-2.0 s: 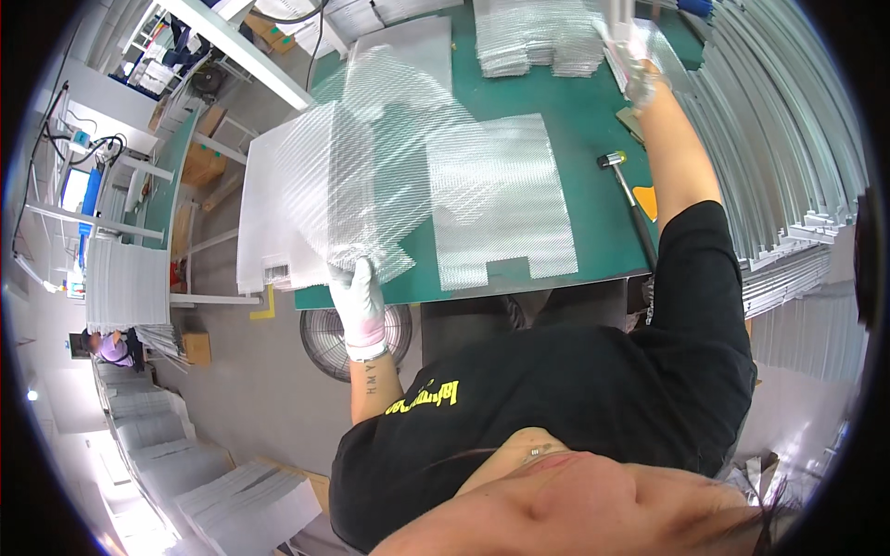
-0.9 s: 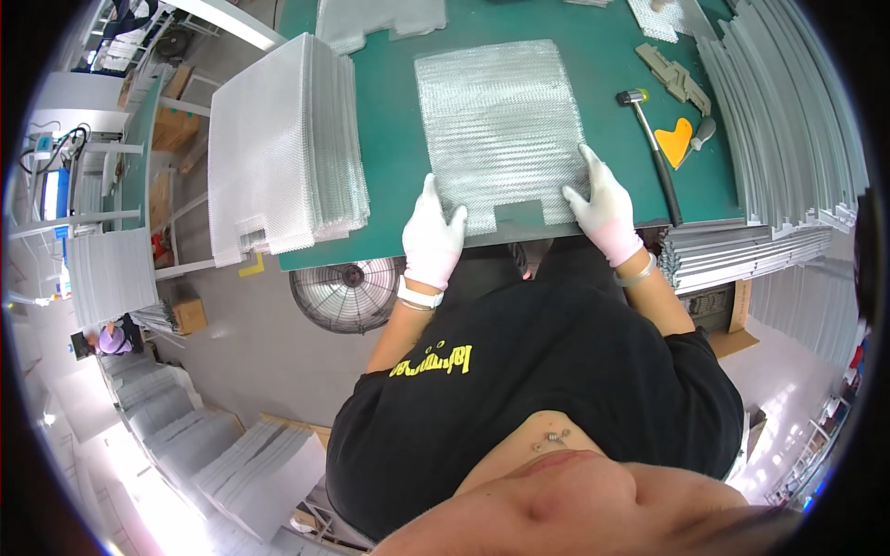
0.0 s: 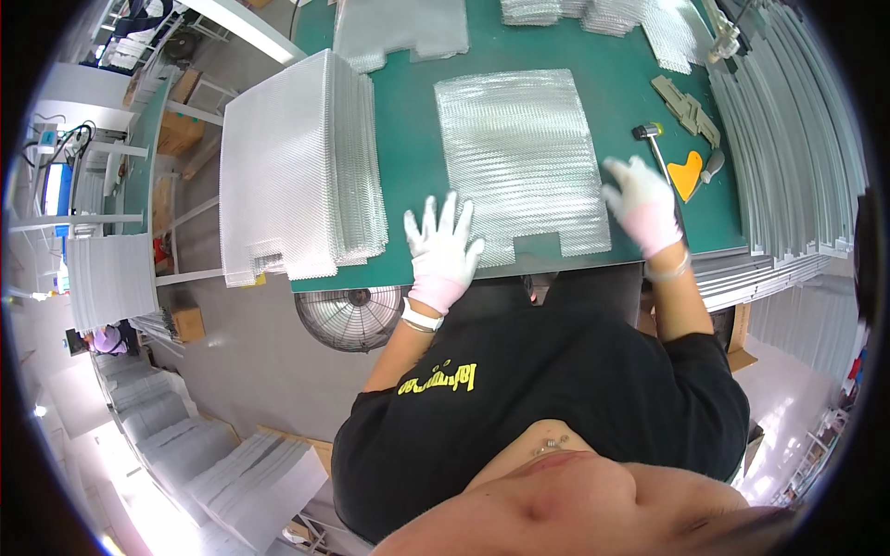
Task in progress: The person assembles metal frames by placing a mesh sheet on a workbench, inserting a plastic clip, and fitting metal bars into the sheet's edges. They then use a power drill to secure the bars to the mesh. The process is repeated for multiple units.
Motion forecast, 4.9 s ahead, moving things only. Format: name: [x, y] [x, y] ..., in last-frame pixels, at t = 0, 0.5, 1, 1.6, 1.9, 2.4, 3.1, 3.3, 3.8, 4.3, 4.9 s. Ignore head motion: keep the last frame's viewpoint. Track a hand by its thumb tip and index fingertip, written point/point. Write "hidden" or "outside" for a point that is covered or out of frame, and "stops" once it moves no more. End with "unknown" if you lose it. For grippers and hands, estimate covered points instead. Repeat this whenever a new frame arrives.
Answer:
fine metal mesh sheet: [400, 24] [399, 11] [415, 2] [508, 146] [516, 161] [516, 154] [523, 159] stops
coarse metal mesh sheet: [674, 31] [674, 31] [674, 31] [674, 31] [674, 31] [674, 31] [674, 31] [673, 29] [702, 30] [727, 40] [775, 217]
left hand: [479, 242]/[462, 199] [483, 241]/[469, 200] [486, 238]/[472, 201] [480, 225]/[420, 186] [482, 211]/[435, 173] [481, 214]/[434, 174] [476, 221]/[459, 178] [477, 219]/[459, 176] [471, 221]/[460, 172] [472, 217]/[460, 170] [653, 274]/[667, 228]
right hand: [601, 186]/[606, 160] [446, 26]/[460, 11] outside [602, 213]/[608, 176] [589, 207]/[596, 175] [588, 212]/[591, 185] [662, 19]/[675, 26] [657, 0]/[673, 0] [701, 3]/outside [709, 44]/[711, 8] [659, 284]/[738, 298]

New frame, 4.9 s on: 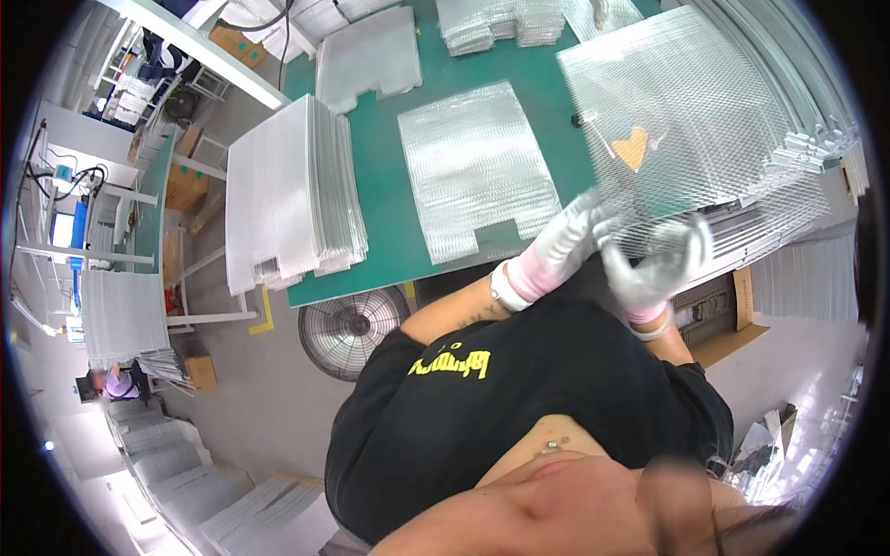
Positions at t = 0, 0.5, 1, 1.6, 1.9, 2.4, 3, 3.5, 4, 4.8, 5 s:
coarse metal mesh sheet: [688, 125] [479, 148] [472, 163] [477, 168] [482, 180] [483, 187] [484, 195] [482, 198] [482, 199] [507, 218] [507, 218]
olive plastic clip: hidden hidden hidden hidden [621, 95] [523, 307] [513, 273] [510, 281] [510, 275] [563, 281] [561, 281]
left hand: [591, 220]/[606, 186] [462, 238]/[433, 200] [456, 225]/[425, 192] [450, 226]/[428, 188] [454, 243]/[444, 204] [472, 283]/[484, 284] [485, 275]/[494, 273] [502, 280]/[513, 284] [495, 312]/[505, 297] [556, 260]/[564, 219] [556, 262]/[565, 218]
right hand: [610, 236]/[684, 217] [586, 222]/[610, 159] [550, 208]/[553, 175] [573, 148]/[573, 132] [609, 85]/[608, 78] [531, 307]/[528, 300] [518, 272]/[514, 283] [540, 260]/[533, 270] [527, 277]/[520, 282] [576, 259]/[567, 259] [576, 259]/[565, 263]

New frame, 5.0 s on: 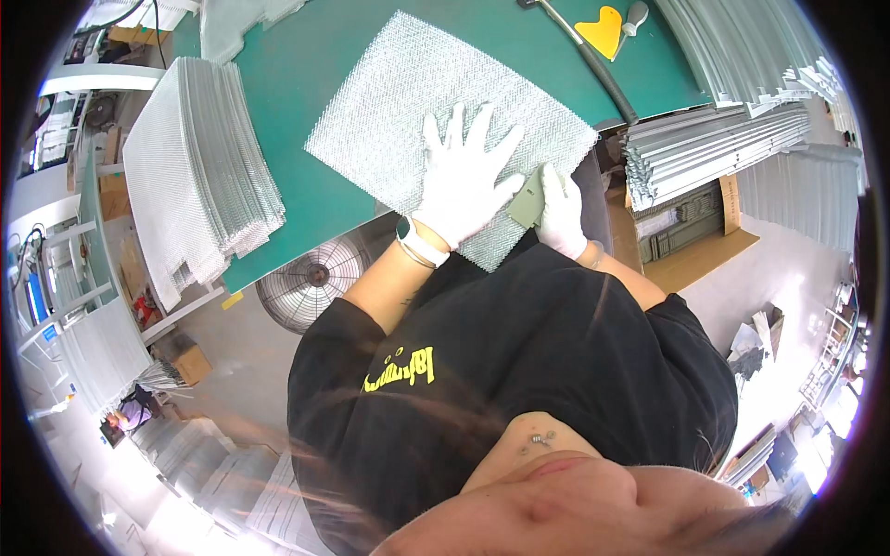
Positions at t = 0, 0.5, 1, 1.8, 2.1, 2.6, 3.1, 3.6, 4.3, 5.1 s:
coarse metal mesh sheet: [448, 132] [450, 134] [450, 134] [451, 134] [436, 92] [412, 58] [412, 58] [412, 58] [428, 85] [407, 36]
olive plastic clip: [528, 202] [533, 204] [529, 202] [525, 200] [482, 164] [440, 123] [440, 123] [440, 123] [426, 184] [424, 106]
bendable metal frame bar: hidden hidden hidden hidden hidden [717, 145] [548, 158] [565, 298] [549, 212] [569, 204]
left hand: [518, 179]/[523, 124] [505, 212]/[520, 125] [501, 205]/[519, 132] [501, 194]/[518, 142] [455, 128]/[477, 91] [530, 246]/[540, 223] [368, 229]/[384, 194] [287, 236]/[353, 234] [489, 178]/[506, 161] [503, 78]/[508, 68]
right hand: [543, 170]/[530, 176] [539, 172]/[531, 190] [542, 170]/[532, 180] [537, 167]/[524, 174] [521, 208]/[513, 195] [625, 173]/[618, 164] [597, 179]/[550, 180] [823, 161]/[812, 159] [536, 159]/[528, 131] [560, 150]/[548, 111]

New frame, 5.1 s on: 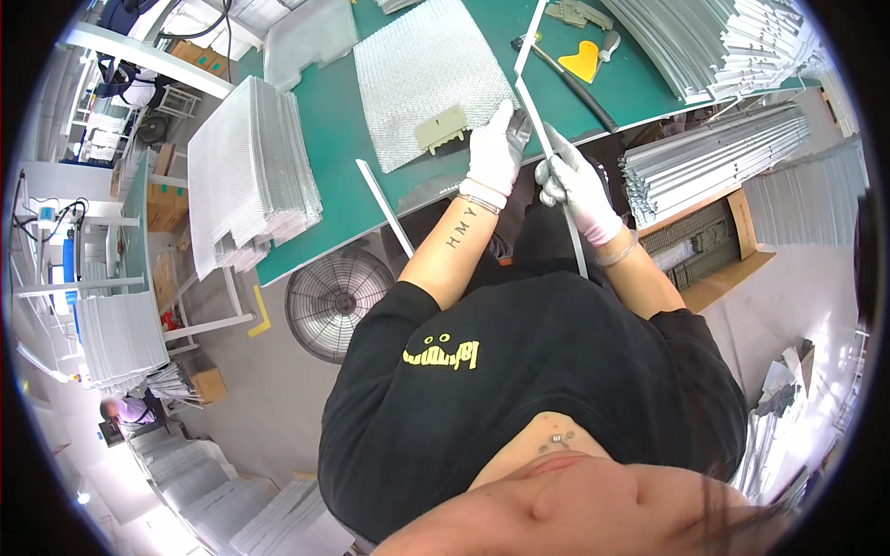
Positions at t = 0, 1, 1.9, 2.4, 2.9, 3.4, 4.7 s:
coarse metal mesh sheet: [431, 81] [433, 78] [435, 83] [436, 62] [367, 89] outside [319, 6]
olive plastic clip: [441, 128] [441, 125] [456, 131] [462, 130] [418, 197] [348, 64] [377, 65]
bendable metal frame bar: [566, 208] [564, 213] [573, 187] [571, 181] [530, 182] [509, 99] [496, 83]
left hand: [504, 106]/[508, 100] [510, 104]/[504, 94] [399, 172]/[390, 154] [394, 165]/[382, 151] [336, 252]/[321, 230] [257, 141]/[246, 125] [258, 118]/[240, 112]
right hand: [552, 158]/[542, 131] [551, 167]/[542, 139] [507, 97]/[513, 104] [537, 103]/[534, 102] [513, 140]/[499, 110] outside outside

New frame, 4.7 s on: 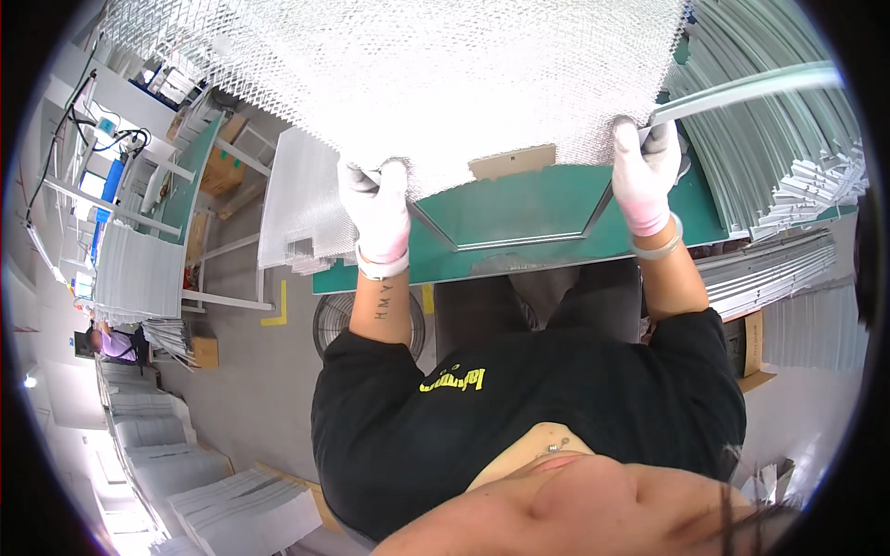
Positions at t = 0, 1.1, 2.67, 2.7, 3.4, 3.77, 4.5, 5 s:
coarse metal mesh sheet: [459, 69] [441, 86] [509, 170] [509, 169] [529, 300] [530, 334] [528, 340] [511, 179]
olive plastic clip: [512, 161] [502, 173] [513, 240] [513, 239] [503, 227] [512, 245] hidden hidden
bendable metal frame bar: [598, 211] [588, 210] [606, 194] [606, 195] [589, 227] [604, 262] [606, 270] [622, 143]
left hand: [390, 161]/[375, 149] [387, 175]/[381, 166] [457, 231]/[454, 212] [458, 231]/[454, 212] [427, 321]/[460, 311] [457, 279]/[480, 264] [561, 244]/[574, 241] [384, 238]/[382, 221]
right hand: [615, 123]/[622, 98] [607, 126]/[610, 106] [574, 219]/[575, 197] [574, 221]/[575, 199] [653, 305]/[655, 299] [631, 346]/[656, 343] [629, 362]/[650, 356] [611, 154]/[603, 142]

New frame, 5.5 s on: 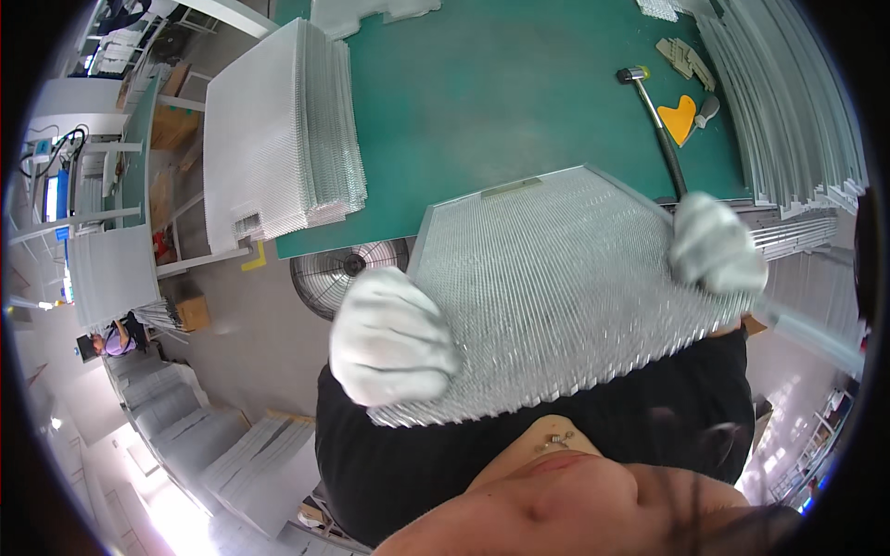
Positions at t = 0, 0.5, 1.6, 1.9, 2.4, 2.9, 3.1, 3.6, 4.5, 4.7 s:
coarse metal mesh sheet: [545, 285] [541, 298] [537, 237] [523, 147] [527, 108] [520, 132] [491, 148] [498, 134] [481, 132] [481, 136]
olive plastic clip: [510, 186] [515, 190] [514, 178] [513, 190] [529, 190] [515, 212] [495, 225] [471, 223] stops
bendable metal frame bar: [636, 195] [636, 215] [642, 174] [684, 151] [668, 144] [663, 197] [648, 212] [634, 204] [617, 203] [619, 209]
left hand: [417, 372]/[418, 353] [442, 212]/[452, 199] [450, 197]/[438, 175] [352, 189]/[347, 160] [350, 118]/[342, 91] [386, 92]/[348, 54] [374, 95]/[264, 73] [416, 59]/[302, 51] [364, 72]/[312, 46] [363, 75]/[317, 57]
right hand: [710, 322]/[713, 290] [682, 357]/[694, 334] [737, 256]/[717, 206] [731, 125]/[700, 95] [694, 89]/[702, 19] [664, 106]/[615, 61] [608, 91]/[508, 39] [632, 75]/[523, 21] [607, 66]/[509, 27] [599, 68]/[508, 30]

